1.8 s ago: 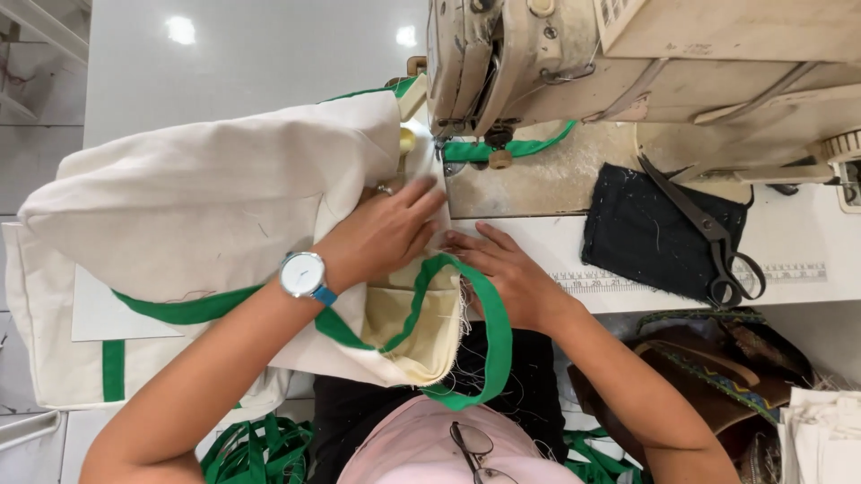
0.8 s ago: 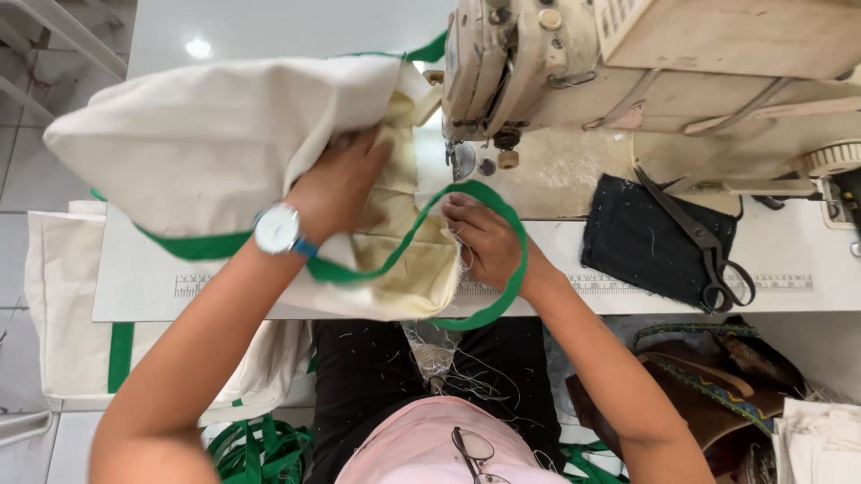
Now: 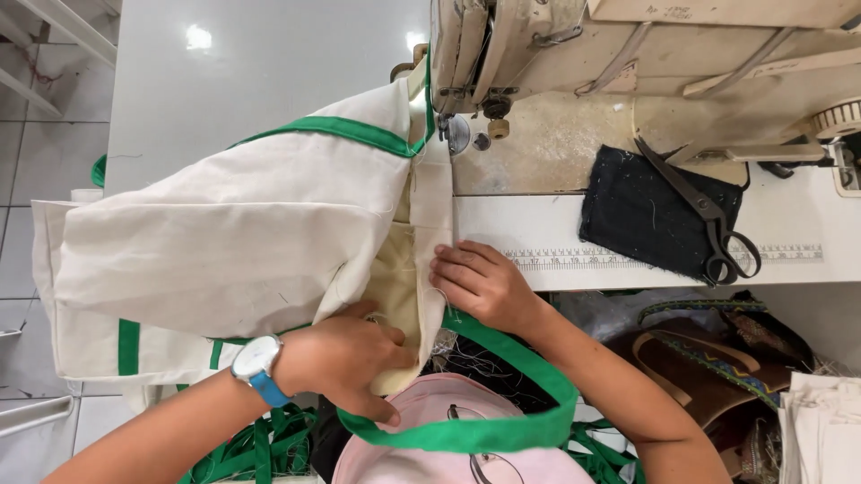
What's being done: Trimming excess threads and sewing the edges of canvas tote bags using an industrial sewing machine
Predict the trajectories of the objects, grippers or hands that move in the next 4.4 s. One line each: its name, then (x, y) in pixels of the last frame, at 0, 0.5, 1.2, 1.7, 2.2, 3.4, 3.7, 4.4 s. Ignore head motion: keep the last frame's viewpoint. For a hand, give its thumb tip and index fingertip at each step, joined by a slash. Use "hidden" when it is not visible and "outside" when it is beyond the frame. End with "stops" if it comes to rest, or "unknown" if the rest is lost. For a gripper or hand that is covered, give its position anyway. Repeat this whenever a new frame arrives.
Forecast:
white canvas tote bag with green handles: (262, 242) (277, 222) (303, 217) (290, 210) (284, 225) (280, 219) (275, 217) (257, 200)
large black scissors: (702, 208) (702, 208) (702, 208) (715, 224) (701, 215) (695, 211) stops
left hand: (392, 426)/(386, 376) (460, 236)/(455, 186) (453, 211)/(448, 216) (463, 226)/(453, 229) (475, 339)/(487, 331) (470, 266)/(455, 261) (449, 252)/(462, 228) (427, 242)/(433, 225)
right hand: (436, 281)/(433, 277) (445, 285)/(448, 286) (608, 216)/(619, 186) (661, 191)/(668, 169) (616, 189)/(629, 175) (455, 294)/(450, 287) (447, 300)/(448, 288) (435, 295)/(440, 284)

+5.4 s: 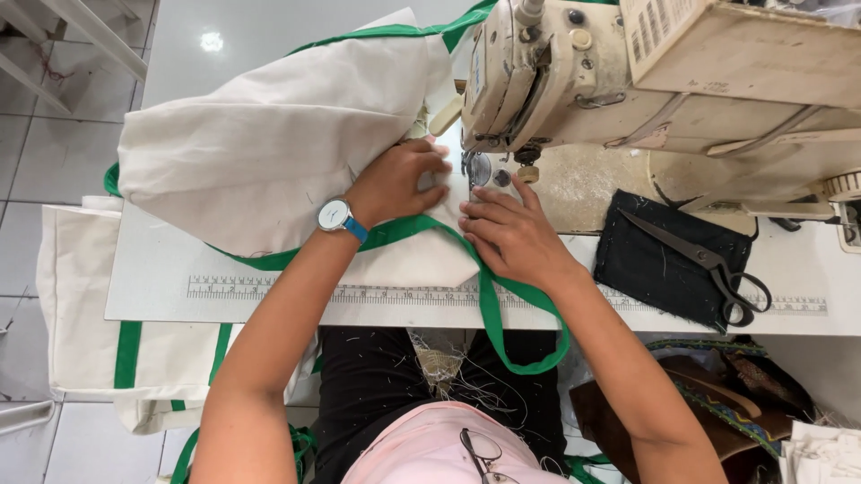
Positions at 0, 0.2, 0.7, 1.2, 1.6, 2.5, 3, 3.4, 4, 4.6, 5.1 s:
white canvas tote bag with green handles: (296, 159) (300, 131) (264, 101) (309, 258) (310, 229) (304, 240) (304, 240) (316, 259) (316, 238) (324, 205) (326, 232)
left hand: (450, 188)/(449, 171) (441, 167)/(441, 152) (377, 123)/(337, 127) (457, 391)/(452, 382) (367, 147)/(363, 112) (408, 251)/(415, 237) (435, 255)/(464, 255) (435, 283)/(476, 252) (439, 250)/(462, 229) (436, 217)/(451, 181) (419, 336)/(415, 339)
right hand: (462, 235)/(459, 227) (466, 216)/(460, 210) (473, 217)/(462, 205) (453, 309)/(441, 270) (454, 327)/(435, 300) (539, 296)/(533, 257) (483, 277)/(481, 237) (483, 268)/(477, 239) (482, 239)/(475, 206) (486, 216)/(479, 189) (463, 293)/(458, 274)

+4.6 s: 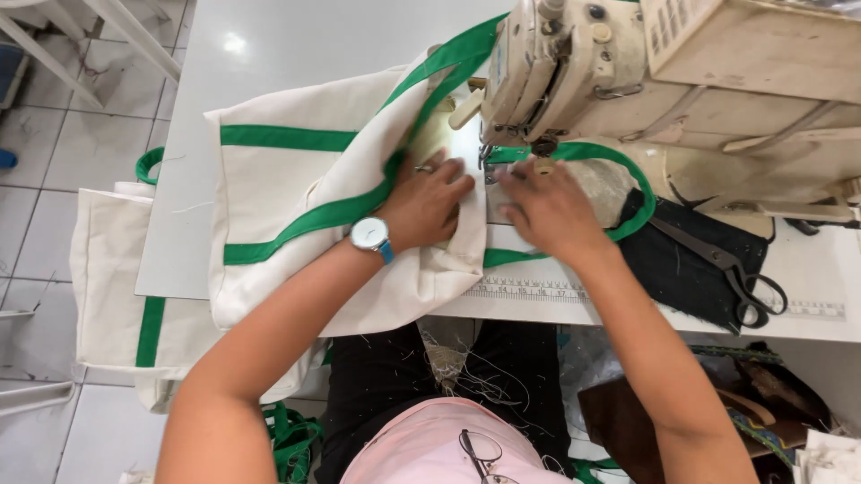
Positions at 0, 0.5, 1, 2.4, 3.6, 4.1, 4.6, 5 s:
white canvas tote bag with green handles: (347, 195) (350, 218) (355, 192) (357, 209) (342, 206) (343, 206) (335, 199) (352, 206)
left hand: (454, 210)/(469, 175) (434, 323)/(429, 326) (422, 262)/(408, 199) (402, 107)/(410, 138) (472, 263)/(488, 222) (494, 312)/(482, 255) (426, 235)/(395, 197) (393, 224)/(352, 201)
right hand: (502, 210)/(496, 184) (479, 280)/(474, 262) (472, 274)/(480, 284) (481, 297)/(486, 298) (479, 315)/(470, 298) (513, 272)/(484, 244) (478, 283)/(467, 261) (480, 281)/(469, 262)

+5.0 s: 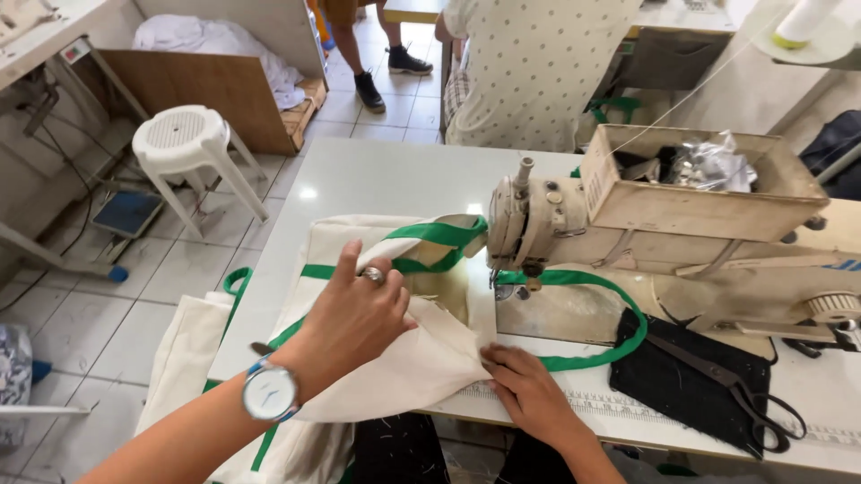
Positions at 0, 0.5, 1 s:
left hand: (412, 322)/(384, 303) (471, 458)/(440, 439) (445, 349)/(446, 331)
right hand: (488, 382)/(479, 365) (483, 392)/(481, 379) (486, 403)/(480, 399)

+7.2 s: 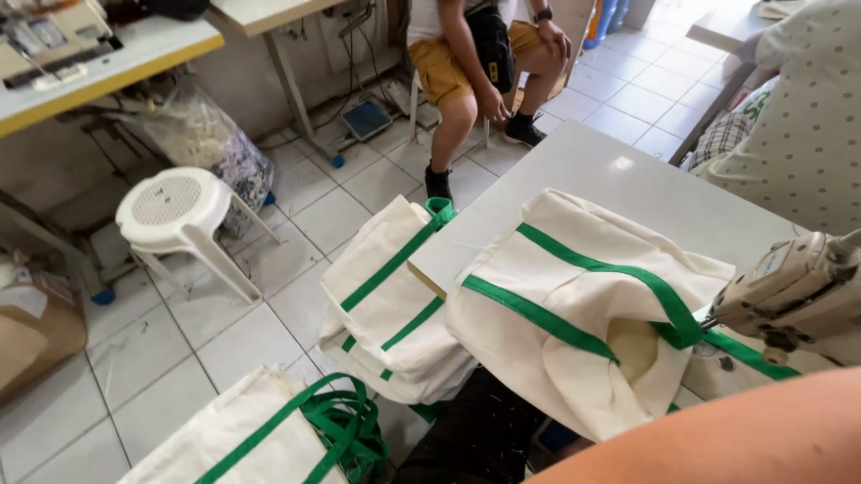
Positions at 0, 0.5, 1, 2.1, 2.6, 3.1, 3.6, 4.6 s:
white canvas tote bag with green handles: (585, 302) (585, 302) (578, 288) (586, 292) (617, 299) (608, 303) (609, 294) (572, 288)

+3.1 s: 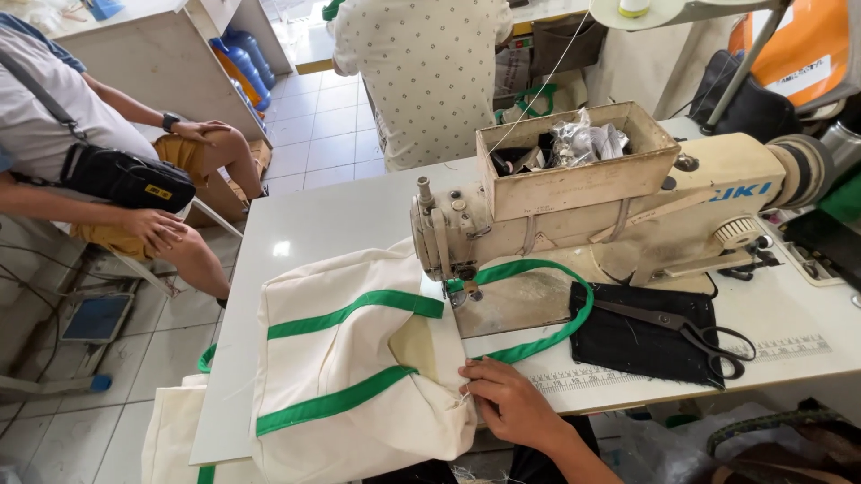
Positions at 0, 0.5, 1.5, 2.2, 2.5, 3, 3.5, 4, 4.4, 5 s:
white canvas tote bag with green handles: (361, 360) (343, 366) (326, 377) (327, 365) (321, 370) (343, 356) (347, 347) (345, 336) (343, 302) (344, 271)
left hand: outside (462, 385)/(461, 376) (431, 428)/(415, 435) (420, 367)/(403, 350) (421, 366)/(418, 368) (456, 376)/(456, 347) (458, 375)/(463, 346) (446, 381)/(457, 358) (438, 340)/(449, 321) (421, 287)/(420, 271)
right hand: (474, 397)/(458, 391) (475, 393)/(457, 387) (470, 399)/(451, 382) (469, 403)/(458, 395) (470, 402)/(459, 400) (463, 406)/(464, 405) (459, 405)/(465, 405) (463, 392)/(458, 390) (457, 352)/(453, 351) (455, 314)/(452, 321)

